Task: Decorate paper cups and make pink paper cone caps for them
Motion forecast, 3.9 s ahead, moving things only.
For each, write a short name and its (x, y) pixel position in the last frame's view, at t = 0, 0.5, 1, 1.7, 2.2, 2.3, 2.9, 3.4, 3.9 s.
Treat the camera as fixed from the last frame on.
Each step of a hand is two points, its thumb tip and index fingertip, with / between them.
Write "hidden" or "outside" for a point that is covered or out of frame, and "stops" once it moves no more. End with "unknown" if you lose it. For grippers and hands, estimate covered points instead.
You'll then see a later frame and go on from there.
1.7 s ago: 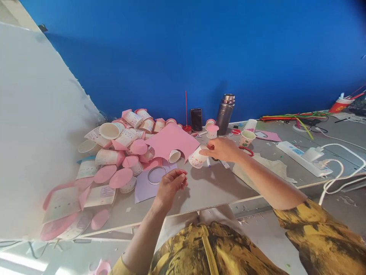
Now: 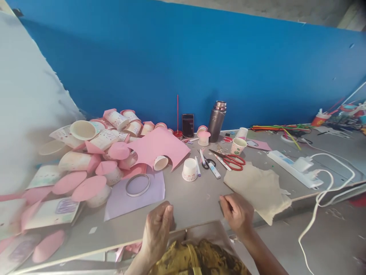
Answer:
small white decorated paper cup: (190, 170) (190, 170) (190, 170) (190, 171) (191, 143) stops
pink paper sheet with round cutouts: (160, 147) (160, 147) (160, 147) (162, 146) (174, 165) (182, 177) (189, 196) (188, 176) (192, 191)
left hand: (169, 206)/(167, 230) (181, 210)/(171, 231) (137, 167)/(145, 156) (137, 153)/(140, 153) (150, 178)/(154, 180) (158, 192)/(162, 197) (178, 223)/(179, 217) (179, 197)/(179, 200) (177, 205)/(176, 205)
right hand: (223, 198)/(224, 211) (224, 201)/(227, 215) (214, 157)/(220, 166) (191, 169)/(191, 162) (187, 140)/(193, 139) (187, 139)/(193, 137) (199, 169)/(199, 170) (203, 151)/(201, 155) (202, 158)/(203, 161)

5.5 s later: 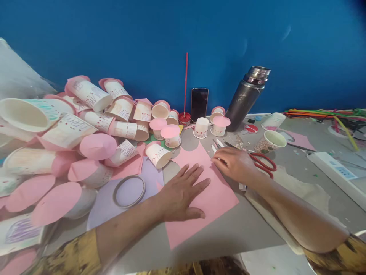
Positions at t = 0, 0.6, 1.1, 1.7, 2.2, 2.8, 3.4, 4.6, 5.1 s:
metal ring: (129, 191) (129, 191) (129, 191) (129, 191) (130, 191) (197, 179) (199, 170) stops
white marker with purple end: (215, 150) (215, 150) (214, 156) (216, 151) (244, 136) (238, 138) (208, 140) (201, 147) (196, 143)
left hand: (207, 223)/(210, 182) (200, 222)/(209, 186) (206, 230)/(212, 190) (207, 231)/(213, 189) (135, 201)/(141, 204) (186, 196)/(191, 206) (202, 191)/(207, 182) (207, 191)/(205, 177) (210, 195)/(206, 177)
right hand: (214, 158)/(214, 163) (235, 140)/(233, 143) (218, 158)/(216, 152) (223, 148)/(218, 139) (238, 150)/(225, 135) (228, 137)/(220, 138) (216, 160)/(207, 155) (223, 166)/(208, 159) (219, 164)/(207, 159)

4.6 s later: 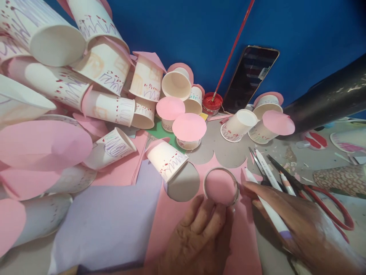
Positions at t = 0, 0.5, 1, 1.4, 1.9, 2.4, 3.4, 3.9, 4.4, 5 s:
white marker with purple end: (267, 208) (265, 206) (265, 204) (288, 173) (262, 149) (213, 159) (243, 155) (271, 208) (262, 248) (330, 233)
left hand: (231, 238)/(231, 213) (233, 243)/(232, 211) (232, 241)/(230, 213) (234, 253)/(232, 213) (238, 252)/(223, 213) (242, 260)/(221, 214) (241, 261)/(221, 214) (239, 261)/(226, 213) (238, 257)/(239, 197) (235, 252)/(228, 218)
right hand: (266, 206)/(243, 188) (262, 203)/(243, 189) (262, 202)/(241, 189) (290, 168)/(278, 167) (260, 139)/(259, 150) (205, 152)/(214, 160) (238, 150)/(242, 161) (263, 206)/(261, 205) (250, 240)/(244, 237) (321, 234)/(309, 221)

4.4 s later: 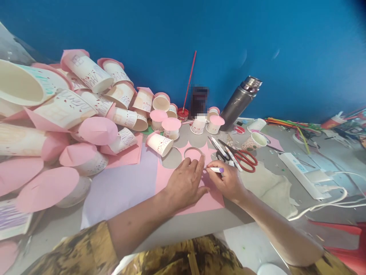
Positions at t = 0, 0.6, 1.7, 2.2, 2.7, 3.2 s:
metal ring: (193, 156) (193, 157) hidden (194, 157) (191, 161) (134, 175)
white marker with purple end: (214, 170) (222, 142) (179, 153) (193, 136) (229, 147) (215, 144)
left hand: (208, 187)/(203, 156) (207, 188)/(201, 173) (220, 202)/(209, 170) (220, 202)/(210, 168) (185, 179)/(193, 178) (135, 186)/(137, 180)
right hand: (209, 168)/(207, 170) (219, 141)/(219, 143) (177, 152)/(180, 156) (192, 133)/(196, 138) (226, 147)/(223, 147) (216, 161)/(212, 151)

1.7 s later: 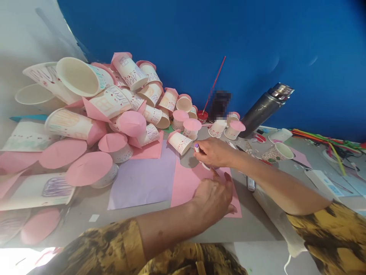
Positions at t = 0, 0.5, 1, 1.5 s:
metal ring: hidden (212, 159) (209, 162) (156, 168)
white marker with purple end: (198, 153) (213, 137) (251, 154) (234, 149)
left hand: (237, 210)/(226, 174) (237, 210)/(228, 173) (203, 180)/(209, 180) (157, 178)/(157, 173)
right hand: (196, 152)/(199, 156) (212, 135)/(216, 140) (248, 153)/(244, 153) (234, 166)/(230, 156)

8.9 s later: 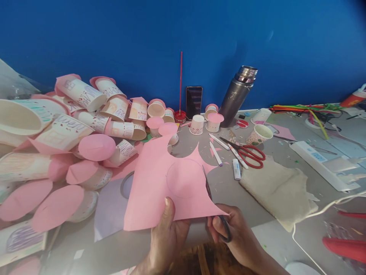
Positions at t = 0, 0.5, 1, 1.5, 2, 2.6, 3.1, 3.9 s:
pink paper sheet with round cutouts: (169, 186) (165, 188) (166, 193) (166, 192) (165, 192) (163, 191) (161, 189) (161, 188)
left hand: (163, 188)/(179, 177) (172, 191)/(181, 181) (184, 210)/(184, 209) (185, 213)/(188, 209) (187, 217)/(192, 206) (182, 218)/(185, 196) (179, 219)/(182, 196) (172, 218)/(177, 196)
right hand: (212, 217)/(212, 235) (213, 220)/(214, 238) (221, 217)/(217, 233) (219, 214)/(215, 231) (218, 214)/(217, 232) (217, 216)/(219, 237) (217, 218)/(218, 240) (217, 219)/(216, 238)

